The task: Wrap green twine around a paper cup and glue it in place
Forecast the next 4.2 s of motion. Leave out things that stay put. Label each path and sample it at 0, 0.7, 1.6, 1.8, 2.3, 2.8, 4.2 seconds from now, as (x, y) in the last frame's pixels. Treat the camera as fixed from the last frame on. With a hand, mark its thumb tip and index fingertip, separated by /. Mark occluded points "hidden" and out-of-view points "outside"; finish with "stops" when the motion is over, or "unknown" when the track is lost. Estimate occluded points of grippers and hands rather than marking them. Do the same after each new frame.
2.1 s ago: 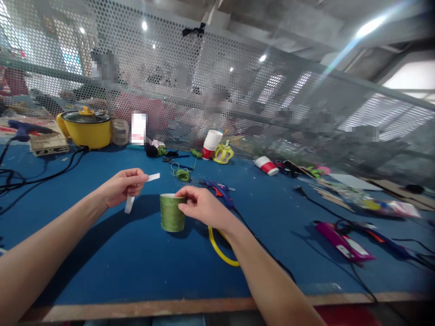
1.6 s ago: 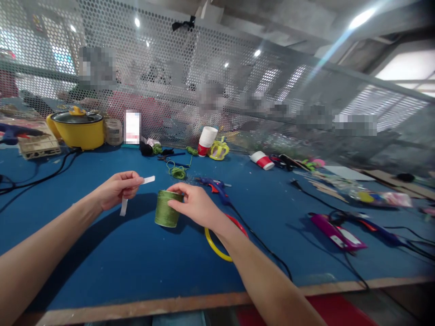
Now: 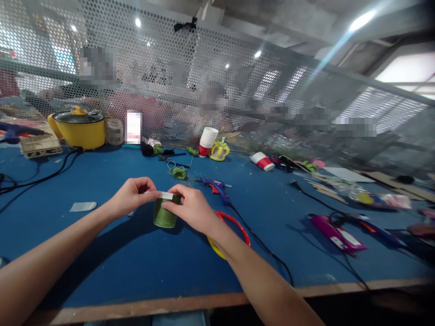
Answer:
green twine-wrapped paper cup: (166, 212) (166, 212) (166, 212) (165, 215) (165, 217) (164, 218) (164, 222)
white ribbon strip: (160, 195) (162, 195) (163, 195) (163, 198) (163, 201) stops
left hand: (161, 194)/(154, 197) (163, 195)/(155, 197) (162, 196)/(157, 193) (162, 200)/(161, 197) (162, 204)/(157, 206) stops
right hand: (164, 203)/(167, 200) (165, 196)/(167, 198) (168, 195)/(168, 202) (165, 198)/(166, 204) (165, 202)/(168, 206) (168, 202)/(170, 207) (163, 194)/(168, 205)

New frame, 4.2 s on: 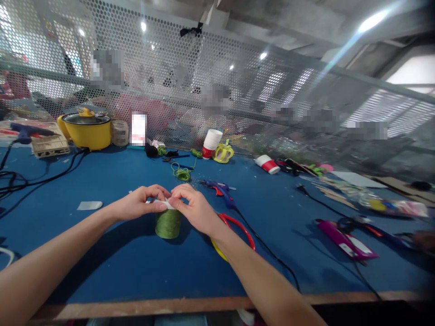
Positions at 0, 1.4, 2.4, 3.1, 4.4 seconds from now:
green twine-wrapped paper cup: (169, 223) (164, 228) (172, 198) (166, 199) (162, 197)
white ribbon strip: (167, 205) (162, 205) (176, 182) (169, 184) (162, 187)
left hand: (169, 207)/(164, 209) (167, 207)/(163, 210) (165, 189)/(157, 182) (173, 201)/(167, 183) (165, 199)/(164, 199)
right hand: (168, 195)/(173, 206) (167, 201)/(174, 212) (182, 182)/(187, 195) (176, 188)/(180, 199) (169, 198)/(167, 195)

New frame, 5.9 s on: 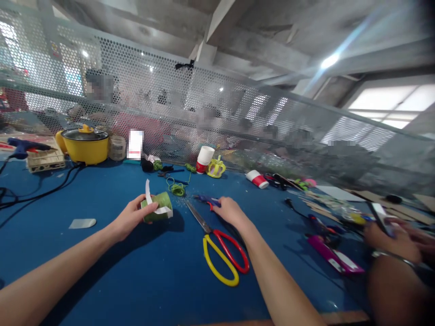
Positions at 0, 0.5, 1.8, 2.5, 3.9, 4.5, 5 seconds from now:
blue hot glue gun: (213, 202) (223, 190) (204, 216) (206, 211) (206, 210) (206, 212) (207, 208)
left hand: (160, 202)/(158, 200) (155, 199)/(155, 195) (153, 196)/(153, 197) (155, 200)/(155, 199) (154, 198)/(155, 198) (152, 194)/(153, 198) (154, 199)/(156, 200)
right hand: (213, 206)/(213, 206) (217, 201)/(217, 203) (195, 225)/(195, 225) (196, 221)/(195, 222) (195, 220)/(201, 230) (194, 222)/(197, 230) (194, 217)/(198, 225)

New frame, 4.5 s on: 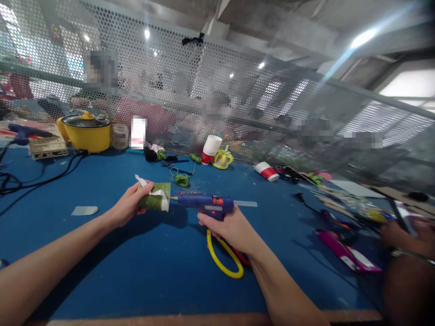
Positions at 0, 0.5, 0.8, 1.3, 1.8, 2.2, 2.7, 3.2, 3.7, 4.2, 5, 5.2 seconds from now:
green twine-wrapped paper cup: (156, 197) (158, 199) (159, 200) (157, 196) (158, 196) (162, 200) (166, 212) (163, 216) (161, 222) (160, 218) (161, 220) (163, 220)
white ribbon strip: (150, 190) (148, 189) (149, 190) (150, 189) (156, 190) (155, 199) (160, 195) (157, 195) (154, 193) (169, 203) (165, 199) (165, 199)
blue hot glue gun: (211, 204) (213, 199) (213, 194) (215, 189) (213, 196) stops
left hand: (154, 183)/(155, 188) (156, 189)/(158, 189) (157, 190)/(159, 189) (155, 184)/(157, 188) (155, 183)/(158, 191) (161, 199)/(162, 188) (163, 198)/(161, 193) (163, 195)/(157, 196) (163, 196)/(161, 196) (162, 192)/(176, 204) (165, 195)/(171, 198) (167, 199)/(171, 198)
right hand: (198, 214)/(202, 221) (199, 208)/(203, 216) (200, 204)/(202, 209) (211, 190)/(218, 202) (170, 204)/(169, 196) (175, 200)/(173, 202) (177, 206)/(177, 212) (175, 213)/(174, 218) (174, 217)/(174, 221) (186, 198)/(172, 210) (171, 206)/(176, 219) (170, 205)/(174, 219)

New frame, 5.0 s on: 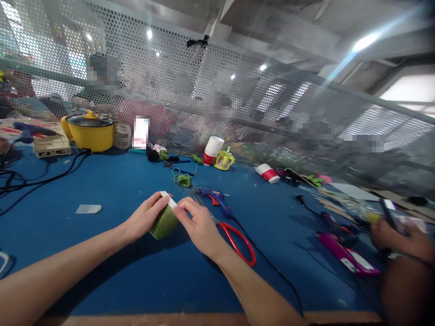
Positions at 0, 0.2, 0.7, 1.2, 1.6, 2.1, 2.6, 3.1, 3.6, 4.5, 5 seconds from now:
green twine-wrapped paper cup: (165, 220) (167, 220) (170, 216) (172, 214) (170, 216) (169, 214) (168, 213) (167, 214) (167, 215) (170, 212) (162, 217)
white ribbon strip: (169, 199) (169, 199) (174, 200) (173, 199) (176, 200) (177, 199) (176, 195) (176, 197) (175, 200) (174, 200) (165, 192)
left hand: (169, 195)/(174, 198) (171, 199)/(174, 198) (179, 222)/(177, 198) (180, 226)/(178, 203) (178, 213)/(173, 197) (176, 205)/(177, 201) (171, 199)/(178, 207) (170, 198)/(178, 206) (176, 212)/(174, 197) (177, 228)/(178, 196) (170, 198)/(174, 189)
right hand: (175, 206)/(180, 219) (174, 205)/(178, 219) (180, 197)/(186, 215) (177, 197)/(184, 216) (182, 198)/(187, 213) (182, 197)/(184, 214) (183, 199)/(182, 211) (183, 201)/(181, 211) (180, 201)/(182, 215) (177, 204)/(179, 214) (172, 215)/(175, 221)

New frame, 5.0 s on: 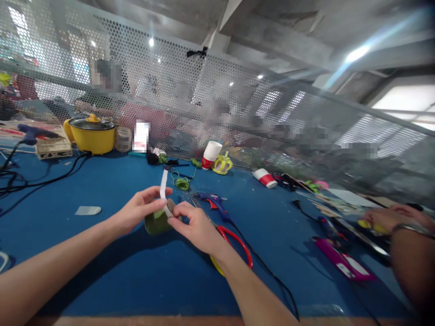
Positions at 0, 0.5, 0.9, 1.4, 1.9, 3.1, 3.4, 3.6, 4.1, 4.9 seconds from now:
green twine-wrapped paper cup: (160, 219) (172, 199) (175, 192) (165, 204) (163, 204) (158, 199) (158, 201) (159, 203) (161, 206) (159, 202)
white ribbon strip: (163, 194) (168, 218) (154, 225) (165, 220) (159, 218) (160, 210) (161, 210) (163, 213) (166, 217) (161, 211)
blue hot glue gun: (215, 200) (215, 200) (215, 200) (215, 200) (215, 200) (210, 208) (209, 208) (210, 207) (211, 203) (211, 210)
left hand: (168, 200)/(172, 192) (160, 192)/(172, 217) (158, 208)/(155, 211) (173, 219)/(169, 195) (171, 215)/(165, 197) (164, 213)/(159, 193) (164, 215)/(160, 194) (165, 218)/(162, 195) (166, 223)/(165, 196) (165, 217)/(161, 196)
right hand: (170, 217)/(173, 223) (179, 203)/(178, 209) (181, 202)/(181, 207) (172, 209)/(170, 214) (220, 195)/(221, 199) (202, 218)/(208, 227) (201, 218)/(203, 223) (202, 216)/(204, 222) (202, 213)/(205, 221) (204, 219)/(206, 228)

